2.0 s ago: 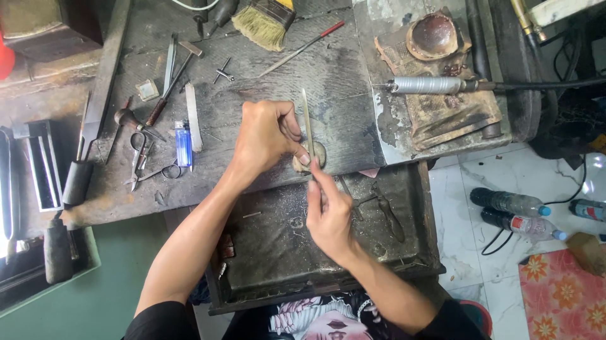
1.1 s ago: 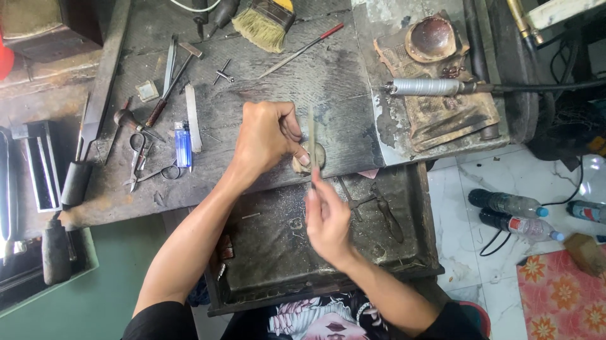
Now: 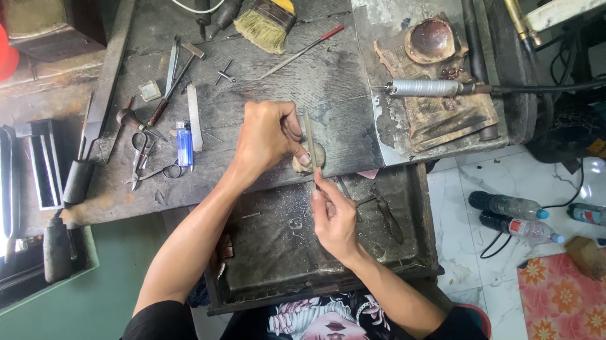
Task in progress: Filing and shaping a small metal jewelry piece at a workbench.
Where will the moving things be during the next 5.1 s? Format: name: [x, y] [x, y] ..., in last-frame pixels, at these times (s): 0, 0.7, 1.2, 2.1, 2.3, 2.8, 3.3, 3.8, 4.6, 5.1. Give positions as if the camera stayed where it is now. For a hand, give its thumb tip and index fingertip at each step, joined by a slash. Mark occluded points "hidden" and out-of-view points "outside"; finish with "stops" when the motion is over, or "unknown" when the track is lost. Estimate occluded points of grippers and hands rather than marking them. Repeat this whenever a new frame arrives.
flat metal hand file: [313, 157] [314, 186] [313, 187] [314, 168] [313, 170] [313, 178] [312, 207] [327, 178] [318, 191] [320, 185]
left hand: [307, 162]/[298, 136] [308, 162]/[297, 137] [307, 162]/[297, 136] [306, 157]/[295, 138] [310, 153]/[295, 141] [306, 157]/[296, 139] [308, 150]/[295, 140] [307, 167]/[306, 153] [312, 165]/[308, 152] [312, 164]/[307, 157]
right hand: [316, 192]/[309, 176] [309, 224]/[302, 212] [306, 226]/[303, 212] [305, 205]/[305, 189] [306, 204]/[308, 186] [307, 215]/[311, 193] [307, 242]/[311, 224] [326, 213]/[332, 191] [312, 227]/[322, 199] [321, 220]/[323, 200]

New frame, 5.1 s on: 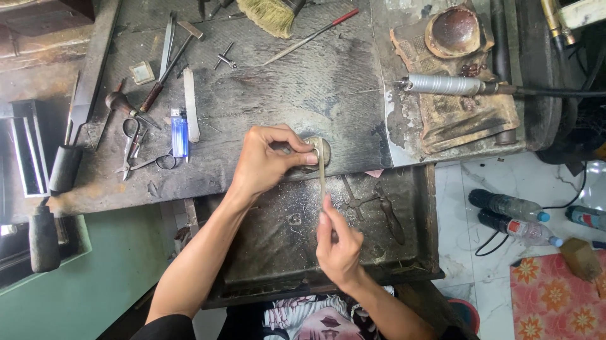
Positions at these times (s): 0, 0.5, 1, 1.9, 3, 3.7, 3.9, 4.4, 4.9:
flat metal hand file: [322, 181] [323, 174] [321, 153] [321, 154] [325, 172] [316, 141] [322, 182] [321, 156] [318, 147]
left hand: [315, 160]/[310, 152] [316, 162]/[309, 150] [315, 162]/[310, 148] [314, 162]/[305, 149] [313, 161]/[306, 146] [311, 161]/[303, 146] [312, 160]/[303, 146] [313, 160]/[299, 142] [312, 156]/[290, 145]
right hand: [321, 218]/[324, 198] [327, 211]/[322, 192] [326, 190]/[324, 168] [332, 189]/[323, 170] [328, 205]/[323, 187] [328, 171]/[318, 154] [320, 216]/[317, 200] [321, 191]/[320, 169] [321, 185]/[322, 157]

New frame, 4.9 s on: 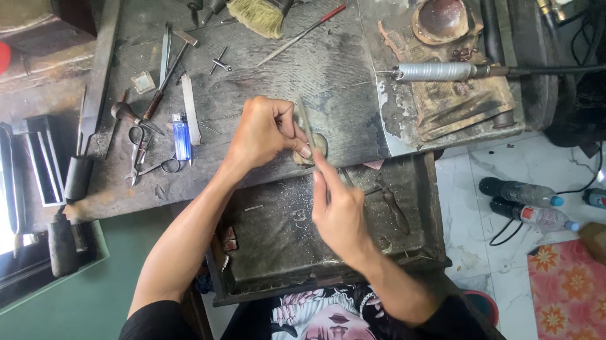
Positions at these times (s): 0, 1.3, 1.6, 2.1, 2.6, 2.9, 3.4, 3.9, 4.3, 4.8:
flat metal hand file: [311, 142] [315, 182] [304, 134] [309, 131] [310, 143] [315, 170] [309, 142] [306, 133] [316, 146] [315, 159]
right hand: [316, 179]/[316, 151] [319, 215]/[316, 193] [320, 167]/[310, 147] [321, 162]/[312, 141] [320, 175]/[312, 155] [321, 202]/[318, 178] [321, 177]/[313, 152] [319, 157]/[308, 142] [318, 179]/[314, 157] [316, 194]/[314, 174]

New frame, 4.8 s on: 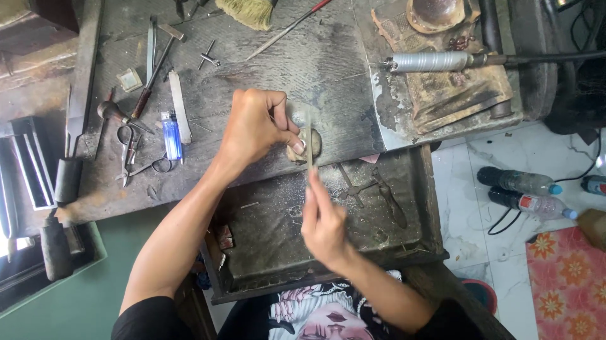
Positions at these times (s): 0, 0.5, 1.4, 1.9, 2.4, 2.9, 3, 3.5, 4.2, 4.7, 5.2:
flat metal hand file: [310, 156] [308, 173] [301, 129] [296, 127] [300, 135] [321, 174] [320, 172] [325, 177] [313, 166] [312, 168] [314, 175]
left hand: [303, 154]/[282, 132] [301, 153]/[280, 131] [302, 153]/[280, 131] [301, 153]/[282, 130] [303, 152]/[280, 129] [297, 157]/[297, 142] [298, 158]/[294, 142] [300, 155]/[292, 140] [300, 152]/[298, 146] stops
right hand: [312, 192]/[309, 172] [308, 204]/[306, 182] [312, 164]/[305, 147] [312, 155]/[300, 138] [316, 156]/[303, 143] [323, 212]/[330, 182] [324, 215]/[327, 188] [323, 223]/[329, 197] [309, 209]/[313, 185] [312, 203]/[309, 184] [313, 206]/[308, 195]

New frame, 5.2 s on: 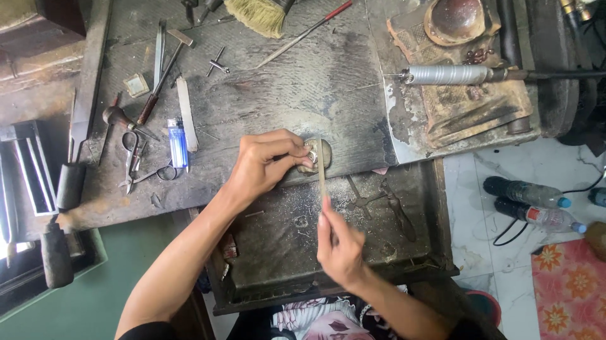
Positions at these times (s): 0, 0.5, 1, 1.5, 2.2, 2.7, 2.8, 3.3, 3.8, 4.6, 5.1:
flat metal hand file: [322, 184] [325, 189] [327, 192] [327, 189] [325, 160] [327, 176] [323, 156] [327, 126] [337, 136] [335, 141] [328, 145]
small silver ring: [312, 158] [314, 157] [315, 156] [315, 156] [315, 156] [314, 156] [314, 157] [320, 166] [325, 174] [324, 179] [319, 180]
left hand: [311, 157]/[305, 159] [307, 161]/[307, 158] [305, 161]/[307, 154] [305, 162]/[308, 153] [307, 153]/[307, 158] [305, 157]/[307, 153] [304, 154]/[305, 160] [317, 173]/[318, 161] [320, 177]/[321, 171] [327, 187]/[325, 180] [323, 189]/[320, 186]
right hand: [319, 216]/[315, 205] [322, 222]/[323, 205] [325, 230]/[326, 213] [329, 230]/[334, 210] [334, 198]/[324, 184] [333, 213]/[331, 193] [334, 190]/[322, 175] [324, 170]/[321, 159] [323, 179]/[326, 165] [325, 181]/[323, 166] [319, 180]/[318, 171]

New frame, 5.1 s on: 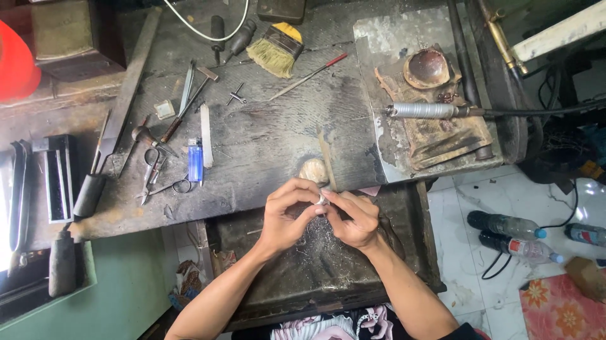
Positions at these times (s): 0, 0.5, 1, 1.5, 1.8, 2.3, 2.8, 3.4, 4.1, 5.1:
flat metal hand file: [329, 170] [328, 167] [342, 155] [335, 203] [328, 210] [322, 173] [322, 172] [322, 206] [321, 168] [323, 164]
small silver ring: [322, 199] [320, 196] [318, 180] [314, 172] [316, 177] stops
left hand: [326, 206]/[322, 205] [326, 204]/[321, 199] [318, 186]/[314, 171] [315, 184]/[312, 174] [318, 184]/[312, 170] [318, 182]/[316, 175] stops
right hand: [322, 200]/[321, 191] [325, 198]/[321, 191] [341, 199]/[351, 173] [337, 236]/[342, 214] [329, 247]/[333, 224] [322, 210]/[323, 191] [324, 205]/[321, 189] [319, 235]/[316, 222] [316, 200]/[317, 184] [324, 199]/[320, 184]

